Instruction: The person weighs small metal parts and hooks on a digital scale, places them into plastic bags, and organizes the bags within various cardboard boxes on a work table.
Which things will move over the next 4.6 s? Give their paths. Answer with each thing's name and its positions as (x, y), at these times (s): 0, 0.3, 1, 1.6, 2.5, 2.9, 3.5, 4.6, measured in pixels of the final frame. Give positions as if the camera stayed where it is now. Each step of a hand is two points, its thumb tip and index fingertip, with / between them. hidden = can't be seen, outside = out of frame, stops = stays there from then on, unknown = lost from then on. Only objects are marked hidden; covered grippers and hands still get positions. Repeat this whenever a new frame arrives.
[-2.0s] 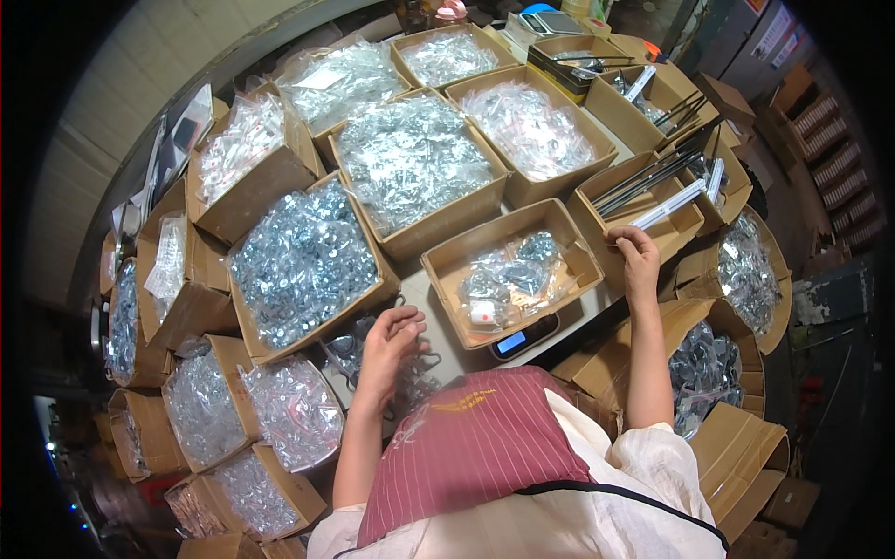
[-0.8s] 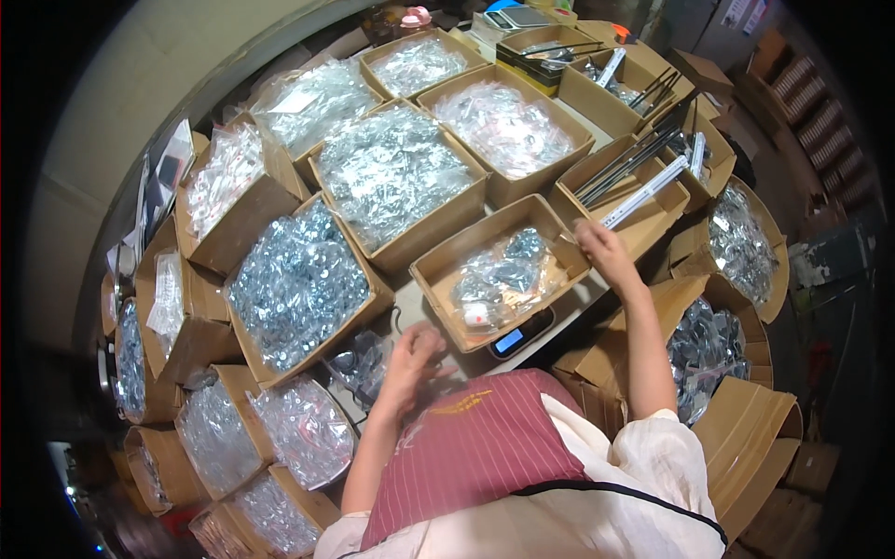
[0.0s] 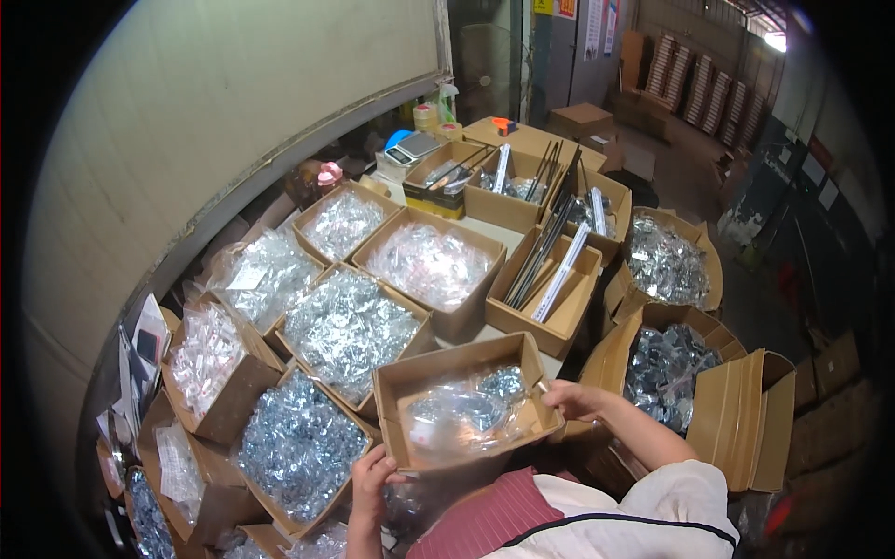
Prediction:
shallow cardboard tray box: (466, 402) (477, 370) (592, 237) (560, 250) (531, 277) (466, 371) (449, 384) (449, 384)
clear bags of small silver hardware: (464, 409) (471, 380) (591, 246) (542, 278) (533, 301) (530, 310) (530, 310) hidden
flat clear bag of metal plates: (431, 507) (431, 507) (431, 507) (431, 507) (431, 507) (431, 507) (453, 494) (534, 300)
left hand: (391, 460)/(404, 446) (385, 446)/(385, 426) (406, 409)/(394, 400) (407, 432)/(382, 422) (369, 459)/(349, 450) (383, 509)/(350, 505) (454, 506)/(437, 501) (384, 504)/(358, 496)
right hand: (544, 401)/(521, 399) (557, 368)/(528, 364) (628, 242)/(641, 218) (589, 265)/(598, 211) (605, 249)/(589, 223) (518, 326)/(506, 318) (483, 453)/(452, 438) (491, 452)/(469, 452)

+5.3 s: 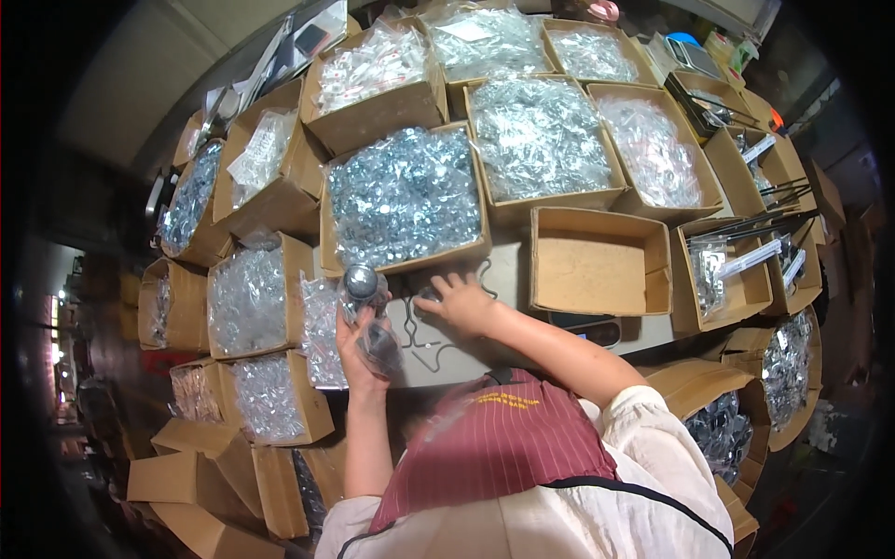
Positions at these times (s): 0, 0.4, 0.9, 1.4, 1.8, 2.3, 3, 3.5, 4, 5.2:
clear bag of dark round parts: (425, 293) (448, 308) (616, 248) (739, 280) hidden hidden hidden hidden hidden hidden
clear bag of dark round parts: (362, 285) (370, 290) (364, 274) (564, 309) (726, 285) (715, 263) hidden hidden hidden hidden
clear bag of dark round parts: (378, 342) (385, 341) (382, 330) (540, 366) (562, 342) (746, 277) (715, 272) stops
wavy black metal hook: (484, 275) (484, 275) (484, 275) (484, 275) (484, 275) (484, 275) (484, 275) (486, 300) (484, 313) (500, 304)
wavy black metal hook: (431, 356) (431, 356) (431, 356) (431, 356) (431, 356) (431, 356) (431, 356) (462, 307) (466, 335) (467, 332)
wavy black metal hook: (410, 321) (410, 321) (410, 321) (410, 321) (410, 321) (410, 321) (410, 321) (410, 321) (410, 321) (429, 308)
left hand: (362, 307)/(357, 291) (376, 314)/(368, 297) (369, 300)/(365, 285) (552, 335)/(555, 294) (591, 303)/(579, 267) (493, 263)/(488, 241) (444, 339)/(436, 336) (457, 325)/(447, 327) (465, 309)/(458, 317) (432, 322)/(424, 319)
right hand: (455, 321)/(421, 298) (455, 325)/(445, 292) (630, 293)/(624, 285) (613, 339)/(603, 295) (718, 299)/(748, 281) (745, 297)/(755, 279) (531, 369)/(517, 359) (505, 347)/(505, 336) (498, 356)/(500, 346) (497, 341)/(498, 330)

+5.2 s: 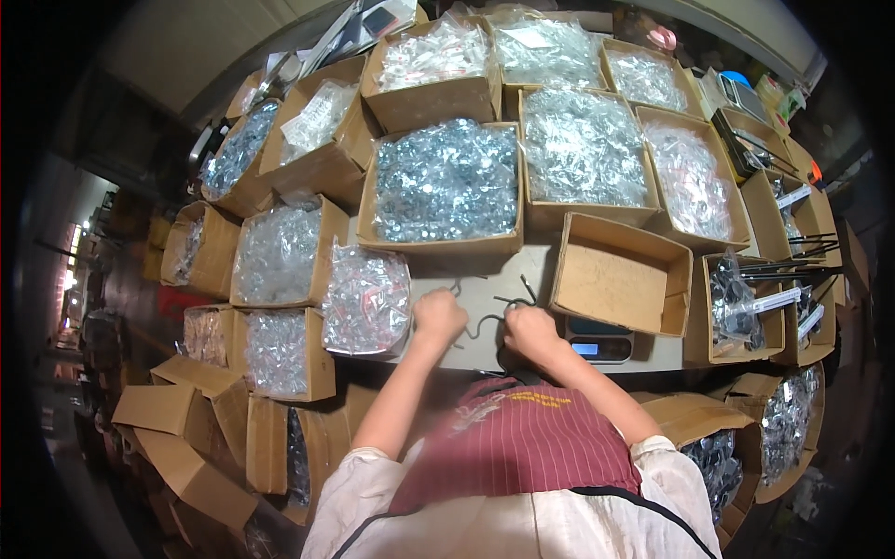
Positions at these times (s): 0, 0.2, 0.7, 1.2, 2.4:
wavy black metal hook: (522, 299) (517, 294) (486, 315) (485, 300) (771, 330)
wavy black metal hook: (453, 291) (459, 285) (431, 297) (421, 326) hidden
left hand: (453, 306)/(446, 302) (450, 304)/(446, 300) (432, 299)/(430, 298) (413, 314)/(424, 311) (555, 284)/(558, 237)
right hand: (512, 336)/(515, 325) (508, 317)/(502, 305) (511, 341)/(511, 333) (490, 335)/(494, 334) (753, 327)/(748, 333)

